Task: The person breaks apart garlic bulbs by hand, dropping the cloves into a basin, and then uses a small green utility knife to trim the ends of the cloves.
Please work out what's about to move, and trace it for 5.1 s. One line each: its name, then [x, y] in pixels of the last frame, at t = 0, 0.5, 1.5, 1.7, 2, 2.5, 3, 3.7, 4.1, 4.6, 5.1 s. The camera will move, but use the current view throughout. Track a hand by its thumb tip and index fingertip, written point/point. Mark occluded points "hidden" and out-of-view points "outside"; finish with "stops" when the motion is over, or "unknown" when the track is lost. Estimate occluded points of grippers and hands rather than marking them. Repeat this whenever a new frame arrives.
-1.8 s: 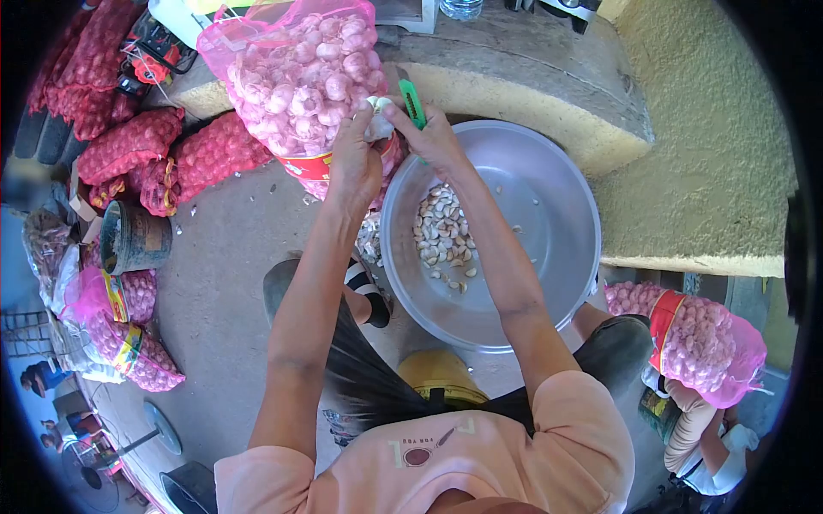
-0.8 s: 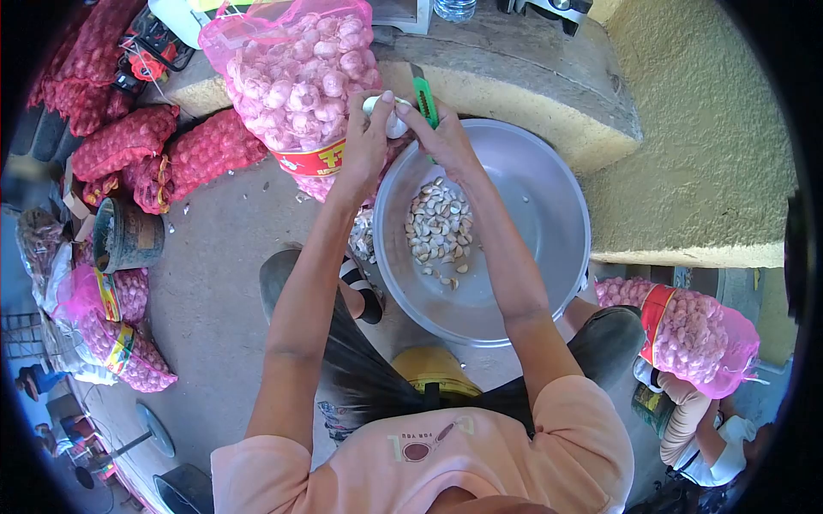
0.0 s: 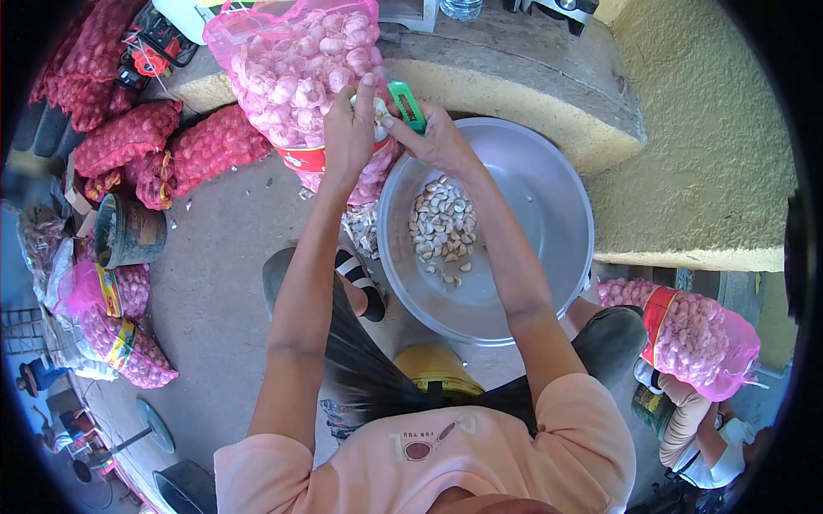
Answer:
white garlic bulb: [373, 116] [379, 120] [383, 117] [396, 107] [398, 109] [399, 108] [392, 101] [371, 97] [370, 98] [364, 91] [363, 93]
green utility knife: [408, 108] [409, 111] [407, 135] [425, 127] [419, 131] [419, 134] [447, 136] [433, 119] [422, 106] [414, 105] [415, 98]
left hand: [367, 78]/[371, 98] [366, 85]/[381, 105] [369, 80]/[390, 106] [376, 78]/[400, 97] [378, 82]/[400, 95] [376, 80]/[403, 97] [366, 81]/[393, 90] [340, 80]/[371, 83] [352, 86]/[363, 82] [358, 86]/[359, 80] [348, 83]/[359, 81]
right hand: [385, 123]/[381, 117] [392, 119]/[390, 119] [417, 146]/[404, 124] [434, 136]/[419, 117] [429, 137]/[413, 121] [426, 140]/[414, 117] [419, 121]/[415, 110] [415, 114]/[416, 117] [401, 100]/[401, 107] [382, 94]/[379, 104] [395, 85]/[389, 95]

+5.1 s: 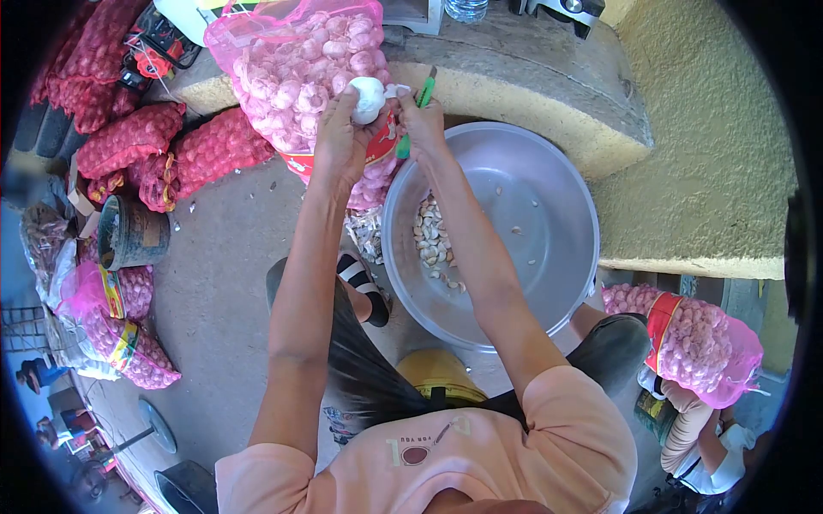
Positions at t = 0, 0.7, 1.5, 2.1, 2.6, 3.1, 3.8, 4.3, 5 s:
white garlic bulb: [366, 99] [369, 102] [365, 100] [373, 100] [367, 99] [357, 100] [362, 104] [382, 108] [369, 103]
green utility knife: [420, 103] [427, 114] [412, 93] [417, 91] [426, 111] [425, 99] [406, 97] [425, 96] [426, 85]
left hand: [351, 89]/[362, 86] [357, 95]/[358, 86] [370, 92]/[360, 78] [362, 87]/[363, 80] [345, 90]/[359, 87] [346, 90]/[349, 87] [365, 95]/[364, 90] [359, 91]/[376, 97] [359, 92]/[353, 94]
right hand: [400, 90]/[394, 100] [406, 117]/[408, 120] [386, 100]/[385, 104] [398, 90]/[399, 99] [409, 110]/[414, 117] [397, 84]/[395, 81] [383, 118]/[385, 114] [399, 99]/[401, 105] [401, 78]/[394, 89]

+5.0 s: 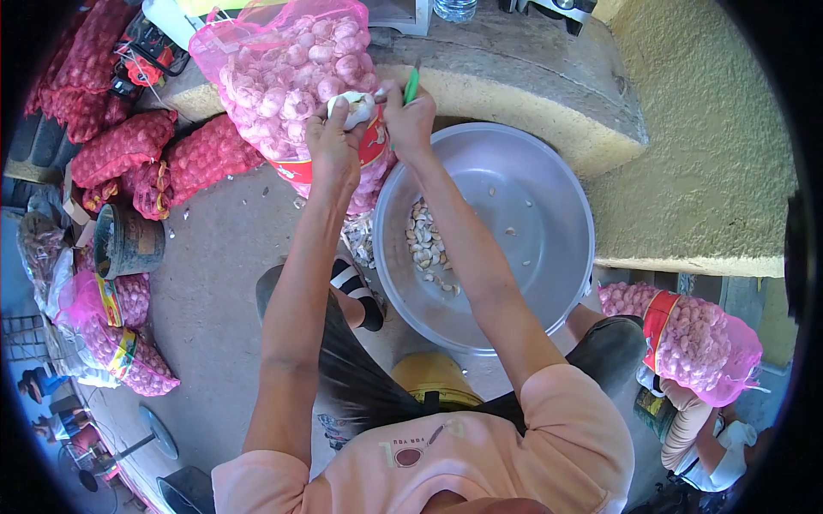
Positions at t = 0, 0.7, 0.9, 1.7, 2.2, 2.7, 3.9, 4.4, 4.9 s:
green utility knife: [411, 89] [425, 112] [429, 104] [392, 91] [377, 97] [391, 97] [414, 120] [420, 130] [395, 105]
left hand: [343, 99]/[337, 100] [317, 100]/[332, 98] [334, 94]/[345, 94] [335, 93]/[342, 97] [340, 92]/[356, 92] [344, 96]/[353, 93] [342, 108]/[334, 95] [340, 109]/[338, 100] [350, 100]/[350, 96]
right hand: [385, 82]/[379, 93] [403, 115]/[416, 118] [402, 93]/[403, 96] [370, 99]/[371, 100] [358, 101]/[356, 91] [367, 81]/[362, 88] [396, 114]/[397, 117] [403, 128]/[402, 129] [370, 99]/[363, 89]

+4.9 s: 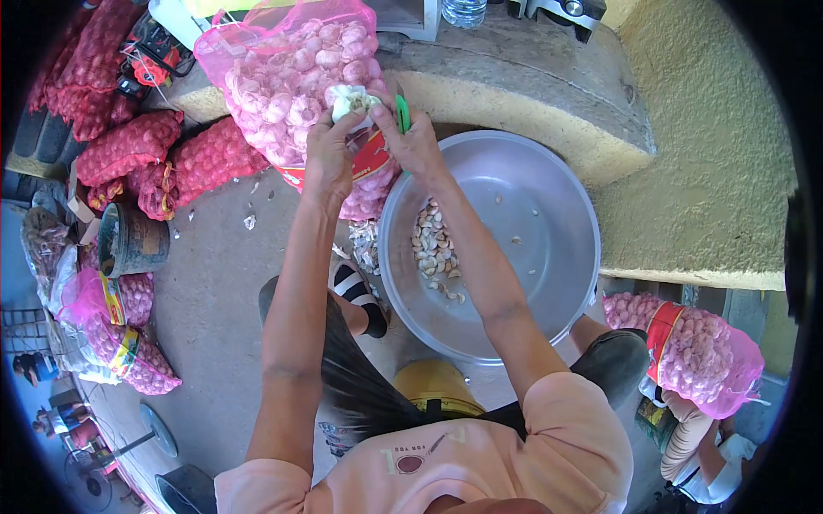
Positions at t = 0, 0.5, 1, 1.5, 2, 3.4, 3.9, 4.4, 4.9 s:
white garlic bulb: [351, 104] [370, 113] [393, 120] [381, 129] [382, 125] [366, 128] [358, 125] [362, 127] [351, 122]
green utility knife: [403, 114] [408, 128] [430, 138] [436, 127] [444, 123] [440, 131] [436, 134] [428, 139] [452, 172]
garlic clove: hidden hidden hidden [414, 111] [410, 110] [401, 125] [400, 125] [395, 126] [428, 148]
left hand: [357, 108]/[357, 103] [375, 104]/[378, 101] [378, 104]/[399, 112] [389, 110]/[390, 111] [392, 121]/[393, 125] [383, 115]/[388, 119] [374, 111]/[377, 116] [379, 117]/[385, 121] [362, 108]/[367, 118]
right hand: [378, 108]/[370, 97] [390, 118]/[387, 114] [430, 107]/[414, 131] [405, 113]/[413, 116] [414, 112]/[413, 117] [410, 124]/[401, 116] [405, 122]/[396, 115] [400, 124]/[395, 123] [441, 142]/[429, 135]

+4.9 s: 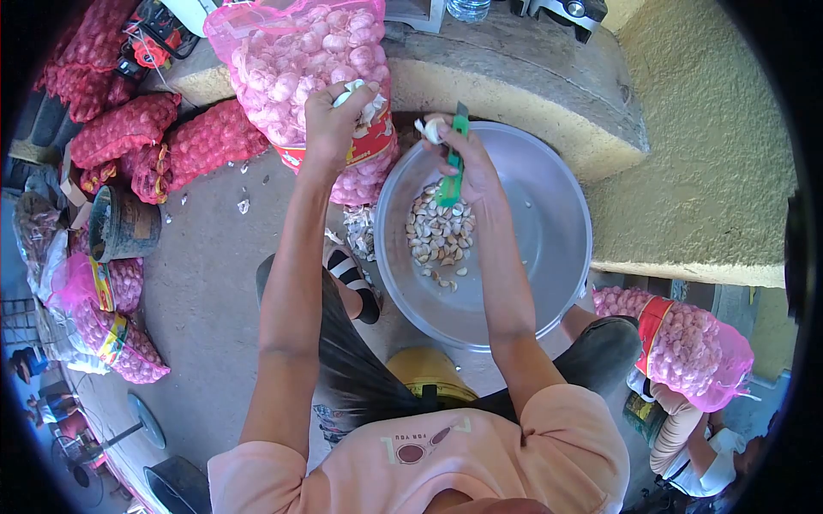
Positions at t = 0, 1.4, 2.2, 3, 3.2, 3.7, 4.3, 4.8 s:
white garlic bulb: [361, 100] [373, 115] [371, 113] [341, 89] [343, 85] [348, 89] [332, 90] [333, 92]
green utility knife: [455, 154] [456, 166] [404, 115] [404, 106] [392, 101] [397, 84] [401, 99] [388, 108]
left hand: [374, 87]/[377, 98] [380, 89]/[385, 103] [355, 83]/[374, 99] [338, 85]/[335, 78] [345, 84]/[343, 80] [351, 87]/[352, 78] [350, 89]/[344, 78] [337, 81]/[340, 79]
right hand: [446, 125]/[435, 118] [433, 141]/[432, 130] [386, 91]/[383, 100] [378, 85]/[374, 95] [364, 84]/[360, 89] [378, 77]/[376, 81] [369, 86]/[370, 101] [367, 77]/[357, 83]

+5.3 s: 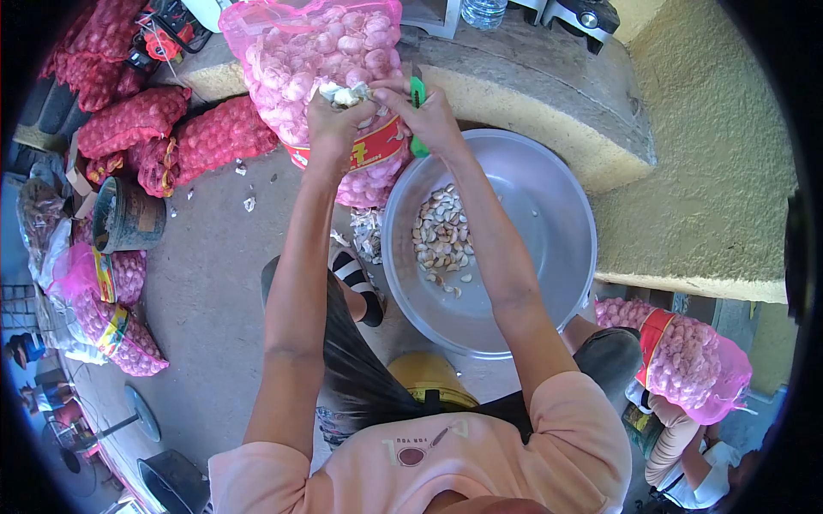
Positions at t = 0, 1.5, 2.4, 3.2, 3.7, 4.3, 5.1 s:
white garlic bulb: [346, 95] [371, 89] [365, 88] [350, 95] [352, 96] [372, 86] [398, 101]
green utility knife: [418, 107] [412, 118] [398, 97] [396, 108] [408, 111] [459, 188] [423, 132]
left hand: [375, 101]/[365, 88] [352, 76]/[375, 77] [351, 85]/[364, 90] [350, 89]/[354, 87] [352, 90]/[353, 87] [361, 82]/[373, 78] [406, 106]/[402, 107]
right hand: [382, 97]/[376, 94] [389, 103]/[392, 91] [378, 83]/[377, 93] [372, 81]/[364, 89] [371, 88]/[365, 84] [436, 176]/[444, 169] [409, 128]/[409, 113]

